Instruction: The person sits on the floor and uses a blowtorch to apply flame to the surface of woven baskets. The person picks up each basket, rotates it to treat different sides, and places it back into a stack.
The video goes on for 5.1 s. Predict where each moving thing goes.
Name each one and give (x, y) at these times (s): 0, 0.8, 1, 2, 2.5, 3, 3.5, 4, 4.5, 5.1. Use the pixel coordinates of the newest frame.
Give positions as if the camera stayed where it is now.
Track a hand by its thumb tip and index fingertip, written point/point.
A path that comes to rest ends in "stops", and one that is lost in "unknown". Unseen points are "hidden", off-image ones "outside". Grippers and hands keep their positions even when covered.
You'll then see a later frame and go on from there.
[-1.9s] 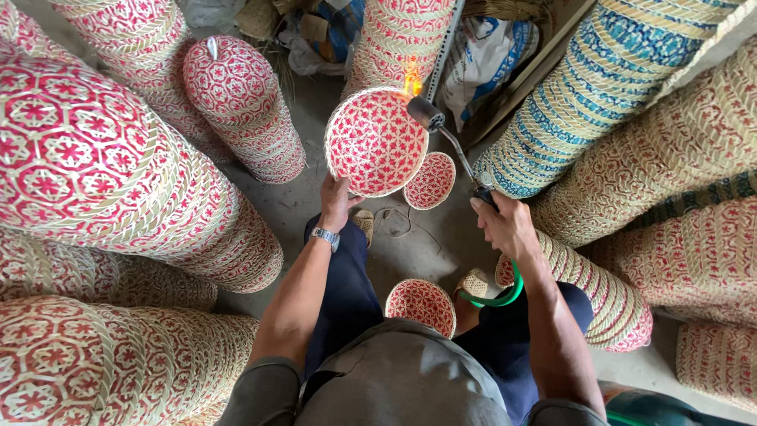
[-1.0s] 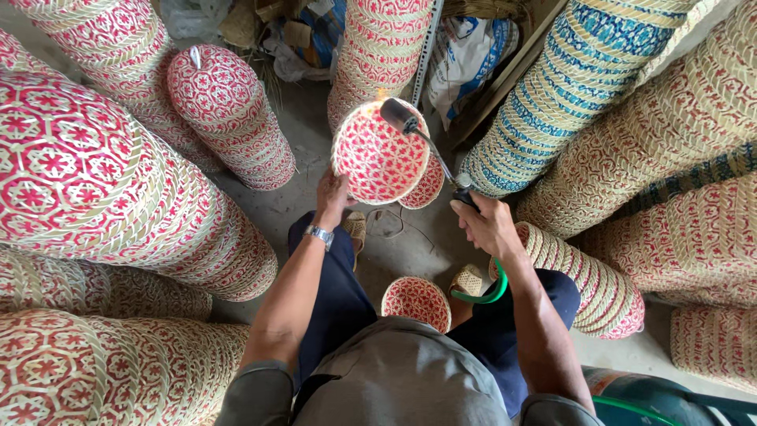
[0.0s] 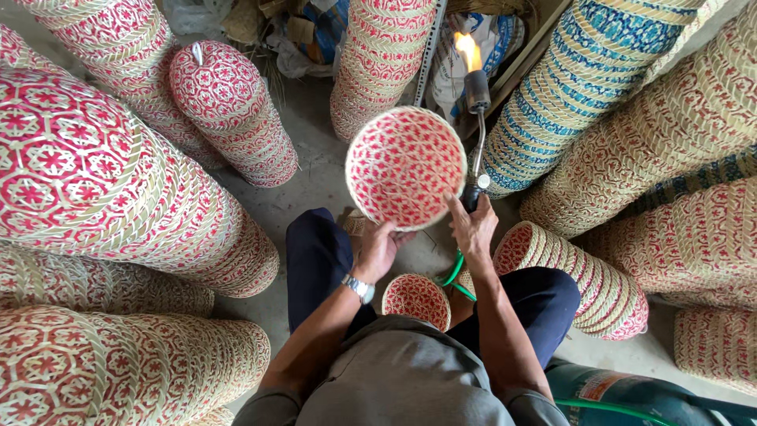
red and cream woven basket with loop handle: (406, 168) (393, 171) (392, 161) (362, 136) (348, 128) (325, 122) (336, 134) (369, 144) (383, 155) (390, 159)
gas blowtorch with green hose: (479, 148) (448, 166) (419, 186) (411, 189) (414, 202) (424, 206) (440, 185) (455, 163) (427, 211) (412, 189)
left hand: (394, 218)/(395, 206) (351, 191)/(358, 186) (356, 191)/(357, 178) (343, 181)/(327, 166) (334, 178)/(314, 164) (320, 173)/(305, 164) (324, 181)/(315, 172) (341, 181)/(338, 169) (347, 179)/(346, 172) (346, 178)/(349, 170)
right hand: (454, 194)/(464, 204) (467, 209)/(469, 220) (437, 227)/(445, 227) (430, 226)/(440, 223) (441, 237)/(451, 235) (451, 244)/(458, 245) (462, 228)/(470, 242) (471, 202)/(472, 211) (443, 234)/(458, 236) (439, 227)/(446, 228)

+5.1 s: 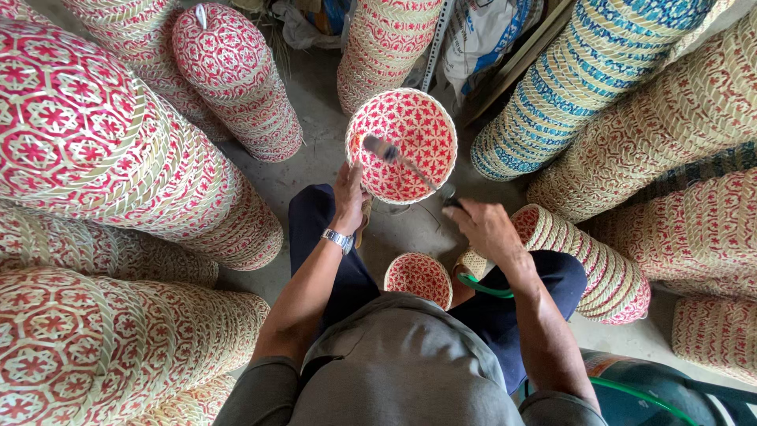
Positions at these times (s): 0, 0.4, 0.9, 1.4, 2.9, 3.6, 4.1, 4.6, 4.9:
red and cream woven basket with loop handle: (401, 146) (394, 146) (397, 169) (379, 147) (384, 145) (388, 140) (364, 129) (350, 107) (354, 99)
gas blowtorch with green hose: (423, 176) (457, 170) (441, 173) (486, 183) (497, 167) (466, 173) (453, 184) (474, 184) (488, 176)
left hand: (356, 164)/(359, 156) (357, 164)/(351, 156) (363, 170)/(356, 169) (350, 176)/(348, 169) (360, 163)/(359, 152) (356, 142)/(367, 148) (331, 133)/(342, 129) (301, 130)/(313, 117) (294, 117)/(307, 107)
right hand: (451, 216)/(457, 217) (480, 219)/(486, 224) (469, 214)/(477, 217) (511, 226)/(515, 249) (513, 217)/(524, 234) (493, 218)/(506, 226) (485, 231)/(492, 232) (499, 227)/(511, 249) (518, 224)/(516, 238)

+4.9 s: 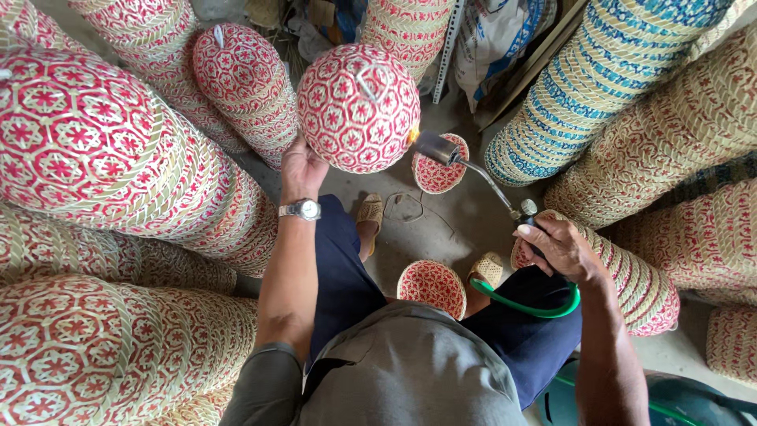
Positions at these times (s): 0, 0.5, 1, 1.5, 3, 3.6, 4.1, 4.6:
red and cream woven basket with loop handle: (357, 109) (378, 137) (382, 133) (386, 141) (377, 146) (365, 112) (362, 118) (373, 128)
gas blowtorch with green hose: (490, 181) (513, 168) (514, 164) (488, 167) (498, 154) (480, 172) (467, 201) (460, 180)
left hand: (300, 128)/(312, 118) (317, 117)/(328, 119) (335, 118)/(345, 120) (360, 131)/(368, 138) (324, 133)/(334, 137) (328, 123)/(339, 134) (316, 120)/(329, 124) (334, 133)/(344, 133)
right hand: (522, 228)/(520, 242) (543, 219)/(536, 232) (540, 212)/(552, 238) (522, 210)/(538, 234) (530, 202)/(538, 225) (513, 216)/(523, 239) (497, 227)/(519, 249) (498, 214)/(515, 232)

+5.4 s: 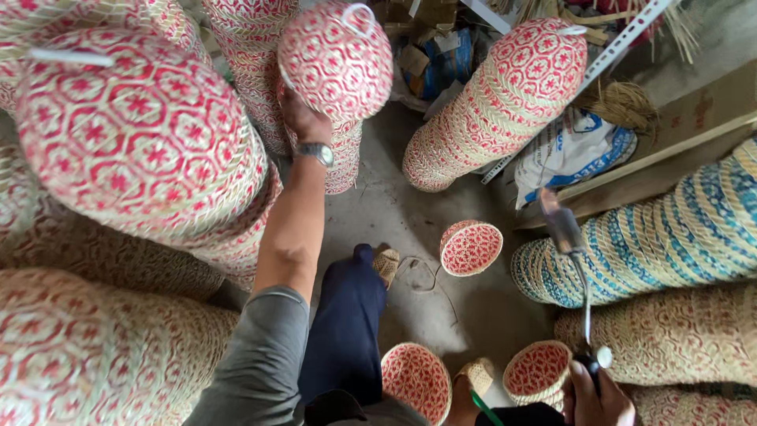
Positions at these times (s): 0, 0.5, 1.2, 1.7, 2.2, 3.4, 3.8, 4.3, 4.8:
red and cream woven basket with loop handle: (336, 62) (314, 66) (325, 74) (314, 64) stops
red and cream woven basket with loop handle: (471, 247) (471, 247) (471, 247) (471, 247) (477, 220) (440, 248) (452, 169) (470, 181) (483, 211)
gas blowtorch with green hose: (585, 293) (574, 283) (564, 284) (558, 264) (566, 246) (580, 252) (519, 290) (547, 292) (577, 290)
left hand: (283, 82)/(297, 66) (271, 88)/(273, 86) (330, 92)/(284, 79) (375, 140)/(366, 105) (451, 242)/(459, 221) (420, 283)/(417, 275) (414, 215)/(406, 195) (417, 213)/(411, 190) (424, 223)/(419, 195)
right hand: (578, 360)/(569, 375) (567, 339)/(559, 352) (555, 329)/(548, 342) (559, 309)/(553, 325) (559, 295)/(546, 305) (566, 295)/(554, 313) (523, 351)/(524, 359) (540, 353)/(542, 369) (562, 348)/(558, 365)

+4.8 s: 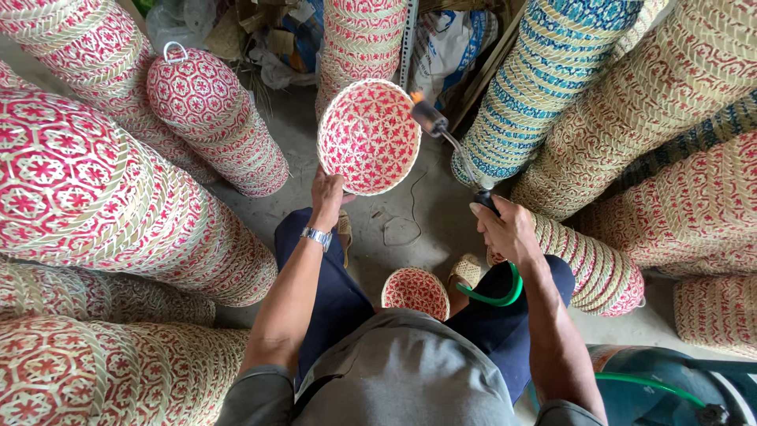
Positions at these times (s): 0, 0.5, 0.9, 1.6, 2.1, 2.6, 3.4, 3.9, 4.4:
red and cream woven basket with loop handle: (369, 137) (375, 143) (376, 139) (381, 152) (412, 202) (382, 164) (355, 157) (334, 142) (333, 137)
gas blowtorch with green hose: (462, 157) (464, 161) (447, 170) (475, 131) (464, 125) (414, 191) (441, 166) (444, 185) (419, 200)
left hand: (341, 175)/(329, 155) (344, 173)/(333, 153) (346, 174)/(337, 154) (375, 201)/(378, 191) (358, 190)/(342, 165) (349, 195)/(348, 180) (335, 196)/(324, 176) (329, 193)/(309, 174) (335, 189)/(316, 173)
right hand: (473, 207)/(479, 222) (471, 209)/(478, 228) (456, 218)/(466, 228) (450, 190)/(465, 198) (465, 188)/(477, 193) (440, 231)/(454, 233) (457, 210)/(470, 223) (463, 226)/(473, 245) (446, 238)/(456, 248)

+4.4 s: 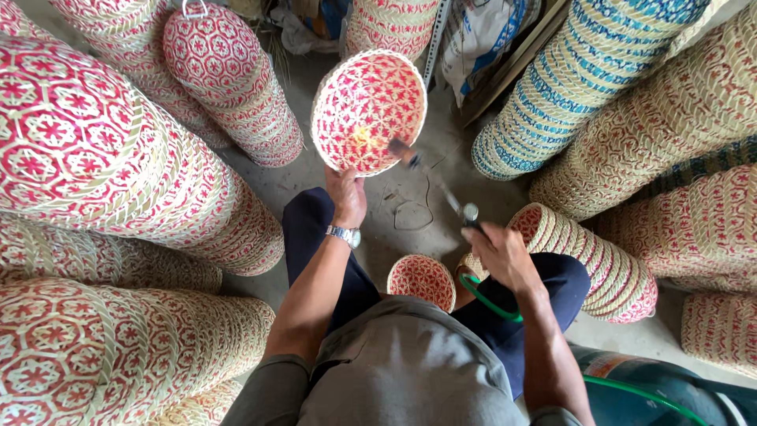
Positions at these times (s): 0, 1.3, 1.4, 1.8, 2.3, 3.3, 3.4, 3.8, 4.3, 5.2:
red and cream woven basket with loop handle: (369, 112) (404, 150) (406, 153) (421, 178) (377, 155) (348, 93) (346, 92) (344, 96) (352, 101) (360, 120)
gas blowtorch with green hose: (445, 191) (454, 164) (488, 137) (500, 127) (515, 156) (474, 181) (469, 188) (479, 169) (480, 170) (454, 153)
left hand: (356, 166)/(338, 147) (363, 180)/(364, 166) (360, 178)/(364, 169) (384, 192)/(348, 163) (360, 192)/(366, 190) (292, 122)/(310, 102) (295, 121)/(311, 103) (292, 123)/(300, 119) (303, 118)/(313, 127) (326, 128)/(335, 121)
right hand: (467, 232)/(476, 244) (470, 212)/(478, 220) (482, 197)/(494, 211) (477, 181)/(484, 197) (527, 204)/(525, 227) (504, 225)/(511, 245) (498, 225)/(508, 247) (503, 219)/(512, 239) (511, 216)/(518, 236) (479, 207)/(490, 216)

